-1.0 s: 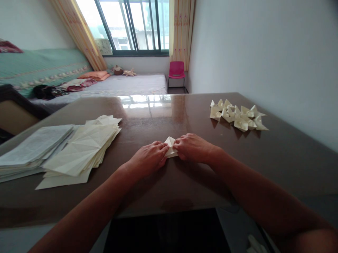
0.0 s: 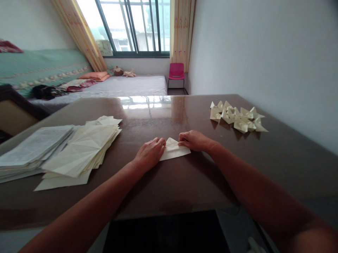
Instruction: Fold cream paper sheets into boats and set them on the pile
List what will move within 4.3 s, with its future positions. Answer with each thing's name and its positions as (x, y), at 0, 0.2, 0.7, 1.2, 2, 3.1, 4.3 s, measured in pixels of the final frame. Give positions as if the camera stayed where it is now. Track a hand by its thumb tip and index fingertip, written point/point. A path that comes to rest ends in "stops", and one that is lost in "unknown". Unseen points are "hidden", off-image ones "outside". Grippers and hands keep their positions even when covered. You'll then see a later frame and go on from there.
folded cream paper: (173, 150) (174, 150) (174, 149) (174, 149) (173, 150) (168, 141) (171, 142)
left hand: (165, 147)/(165, 146) (167, 151)/(173, 145) (169, 156)/(174, 150) (163, 156)/(167, 152) (159, 154)/(159, 156) (162, 146)/(167, 143) (163, 143)/(164, 141)
right hand: (179, 144)/(181, 144) (179, 144)/(181, 144) (182, 151)/(177, 150) (189, 157)/(188, 158) (178, 149)/(181, 145) (175, 141)/(173, 140) (181, 139)/(181, 138)

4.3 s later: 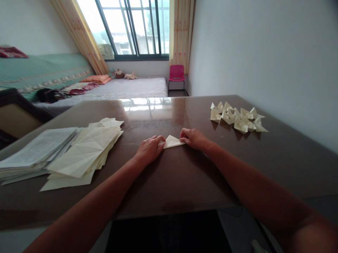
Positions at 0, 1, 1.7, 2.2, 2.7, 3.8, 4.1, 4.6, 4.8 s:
left hand: (164, 144)/(165, 142) (168, 152)/(173, 148) (166, 147)/(170, 142) (170, 149)/(170, 149) (168, 150)/(168, 151) (170, 147)/(173, 145) (170, 146)/(175, 141) (170, 147)/(168, 138) (171, 147)/(164, 140)
right hand: (182, 140)/(182, 138) (187, 151)/(183, 147) (180, 142)/(180, 142) (182, 150)/(181, 141) (179, 150)/(180, 144) (177, 144)/(178, 145) stops

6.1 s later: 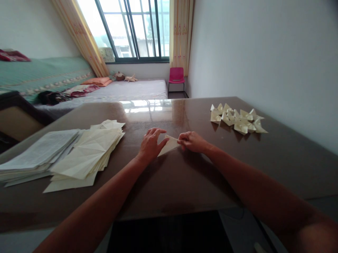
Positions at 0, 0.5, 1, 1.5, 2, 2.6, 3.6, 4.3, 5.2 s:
folded cream paper: (170, 144) (173, 141) (170, 142) (176, 147) (176, 147) (174, 145) (177, 147) (176, 148) (171, 146)
left hand: (168, 138)/(166, 134) (170, 149)/(169, 149) (167, 140)/(162, 139) (172, 153)/(173, 153) (174, 149)/(177, 140) (173, 151)/(171, 154) (174, 149)/(175, 148) (173, 149)/(176, 143) (171, 148)/(171, 144)
right hand: (179, 142)/(181, 147) (181, 144)/(187, 151) (173, 151)/(179, 159) (186, 139)/(188, 143) (182, 148)/(181, 148) (181, 149)/(182, 147) (180, 146)/(180, 145) (180, 149)/(180, 147) (178, 147)/(177, 147)

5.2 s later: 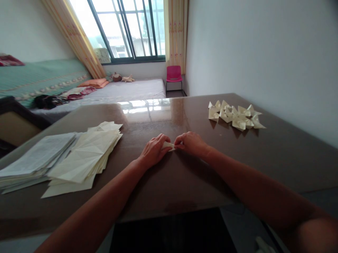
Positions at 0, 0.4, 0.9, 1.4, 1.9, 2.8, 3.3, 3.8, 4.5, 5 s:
folded cream paper: (169, 145) (167, 134) (167, 133) (167, 134) (167, 135) (168, 138) (173, 148) stops
left hand: (170, 148)/(170, 143) (164, 136)/(157, 124) (157, 131)/(158, 132) (160, 134)/(160, 134) (162, 137)/(158, 138) (166, 138)/(167, 131) (170, 141)/(172, 130) (167, 143)/(168, 131) (165, 150)/(170, 150) (168, 152)/(169, 155)
right hand: (177, 146)/(176, 146) (177, 140)/(178, 142) (176, 140)/(177, 143) (177, 139)/(178, 142) (177, 138)/(181, 144) (174, 134)/(175, 141) (171, 145)/(167, 138) (175, 142)/(167, 133) (182, 147)/(179, 148) (185, 147)/(180, 149)

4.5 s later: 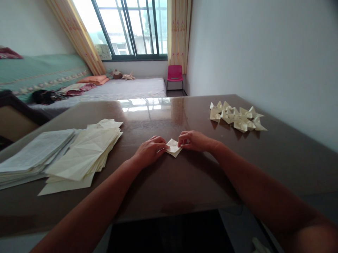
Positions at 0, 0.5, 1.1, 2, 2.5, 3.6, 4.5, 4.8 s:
left hand: (166, 149)/(170, 150) (169, 152)/(170, 155) (171, 153)/(178, 150) (166, 158)/(175, 151) (169, 153)/(170, 153) (167, 146)/(165, 148) (169, 148)/(170, 148) (162, 151)/(170, 149)
right hand: (183, 147)/(180, 148) (186, 147)/(181, 149) (181, 146)/(169, 144) (183, 146)/(174, 142) (180, 153)/(175, 145) (176, 141)/(176, 144) (177, 142)/(176, 143) (185, 148)/(179, 148)

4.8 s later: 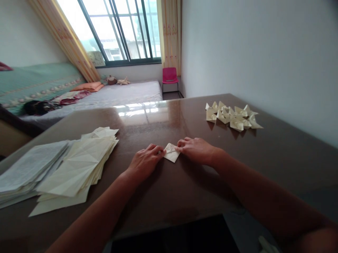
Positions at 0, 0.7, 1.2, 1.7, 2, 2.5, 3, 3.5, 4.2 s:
folded cream paper: (172, 153) (171, 153) (166, 148) (165, 144) (167, 150) stops
left hand: (160, 157)/(168, 155) (162, 159)/(164, 160) (163, 147)/(161, 147) (163, 149)/(162, 141) (162, 156)/(164, 158) (162, 149)/(162, 150) (164, 150)/(165, 147) (163, 159)/(168, 152) (158, 157)/(162, 157)
right hand: (183, 152)/(177, 153) (172, 150)/(175, 146) (168, 144)/(170, 140) (173, 144)/(171, 142) (175, 155)/(173, 155) (174, 148)/(174, 147) (174, 148)/(173, 148) (176, 154)/(172, 151) (178, 154)/(177, 155)

